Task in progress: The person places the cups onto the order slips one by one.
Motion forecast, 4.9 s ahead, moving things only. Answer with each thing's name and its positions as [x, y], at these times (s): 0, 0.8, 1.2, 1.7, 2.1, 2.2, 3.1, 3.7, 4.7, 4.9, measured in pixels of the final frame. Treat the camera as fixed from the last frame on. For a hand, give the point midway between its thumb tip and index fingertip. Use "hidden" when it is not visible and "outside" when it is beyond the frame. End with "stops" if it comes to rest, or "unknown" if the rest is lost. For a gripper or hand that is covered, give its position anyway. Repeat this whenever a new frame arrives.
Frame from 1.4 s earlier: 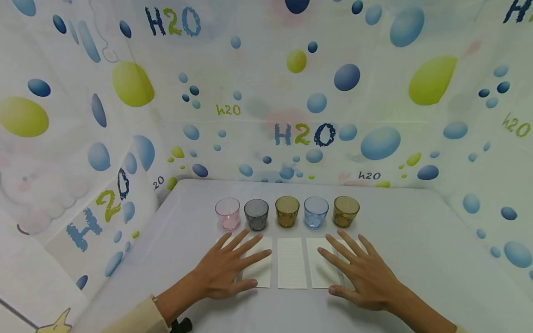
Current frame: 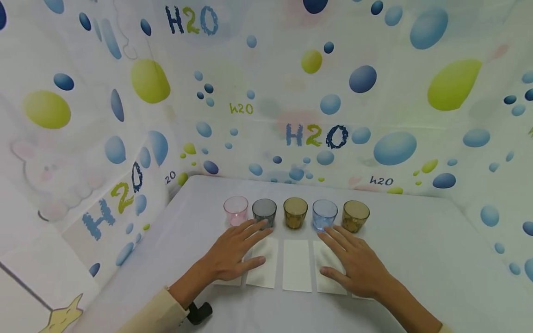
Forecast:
left hand: [262, 243] [255, 228] [250, 221] [238, 208] [230, 200] [230, 199] [223, 195] [213, 194] [211, 200] [212, 200]
right hand: [314, 251] [300, 236] [291, 230] [276, 219] [266, 213] [264, 212] [249, 209] [242, 210] [231, 203] [229, 203]

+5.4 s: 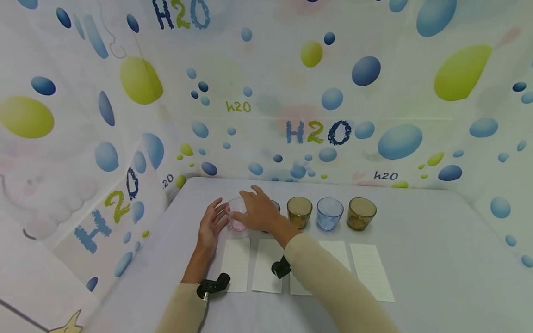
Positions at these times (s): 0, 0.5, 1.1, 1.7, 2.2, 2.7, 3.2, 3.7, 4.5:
pink glass cup: [237, 213] [237, 213] [236, 215] [236, 213] [234, 215] [234, 217] [234, 222] [230, 227] [234, 230]
left hand: [212, 203] [212, 203] [212, 204] [214, 203] [209, 206] [208, 210] [208, 212] [207, 215] [206, 216]
right hand: [229, 203] [231, 206] [230, 208] [229, 207] [223, 209] [224, 212] [223, 215] [222, 221] [226, 223]

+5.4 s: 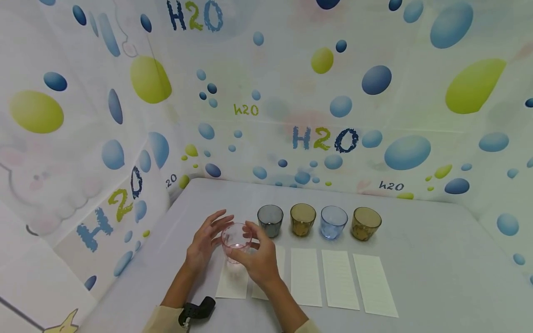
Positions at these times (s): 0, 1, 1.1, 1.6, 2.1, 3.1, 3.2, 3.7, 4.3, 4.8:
left hand: [212, 220] [218, 222] [219, 223] [225, 226] [229, 231] [238, 237] [239, 239] [240, 241] stops
right hand: [229, 234] [229, 240] [229, 241] [229, 242] [238, 242] [270, 221] [272, 219] [271, 219] stops

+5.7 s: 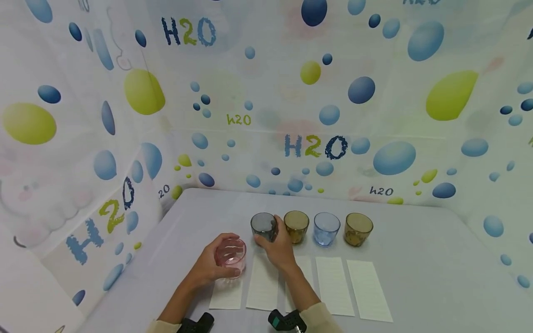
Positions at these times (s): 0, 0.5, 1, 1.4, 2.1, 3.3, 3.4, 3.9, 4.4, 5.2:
gray glass cup: [264, 228] [264, 227] [262, 225] [262, 225] [265, 224] [267, 222] [267, 223] [267, 228] [268, 232] [267, 241]
right hand: [260, 224] [258, 225] [258, 222] [257, 221] [259, 219] [262, 218] [262, 219] [262, 223] [263, 229] [262, 237]

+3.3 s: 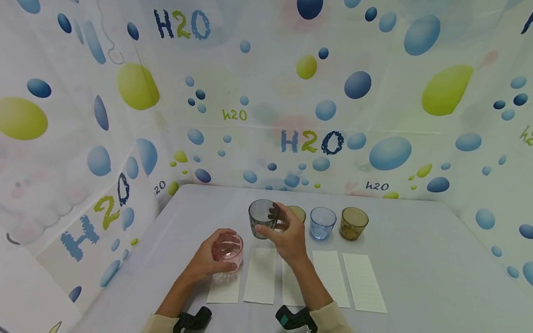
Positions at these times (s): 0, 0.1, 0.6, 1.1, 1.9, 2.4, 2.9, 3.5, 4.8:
gray glass cup: [263, 217] [263, 218] [264, 223] [265, 227] [264, 236] [262, 241] [260, 247] [261, 250] [262, 253]
right hand: [258, 214] [258, 215] [259, 219] [260, 224] [258, 233] [257, 238] [256, 243] [256, 246] [258, 250]

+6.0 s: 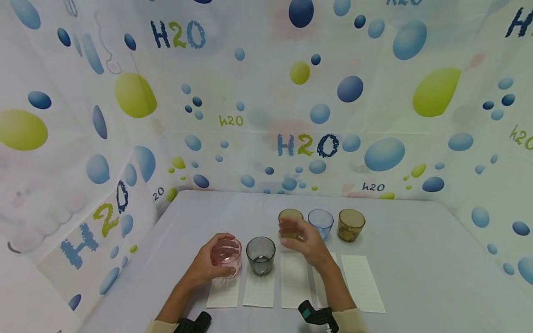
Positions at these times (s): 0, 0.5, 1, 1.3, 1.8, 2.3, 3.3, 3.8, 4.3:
right hand: [276, 229] [286, 219] [290, 213] [291, 213] [288, 211] [287, 211] [283, 214] [286, 216] [284, 219]

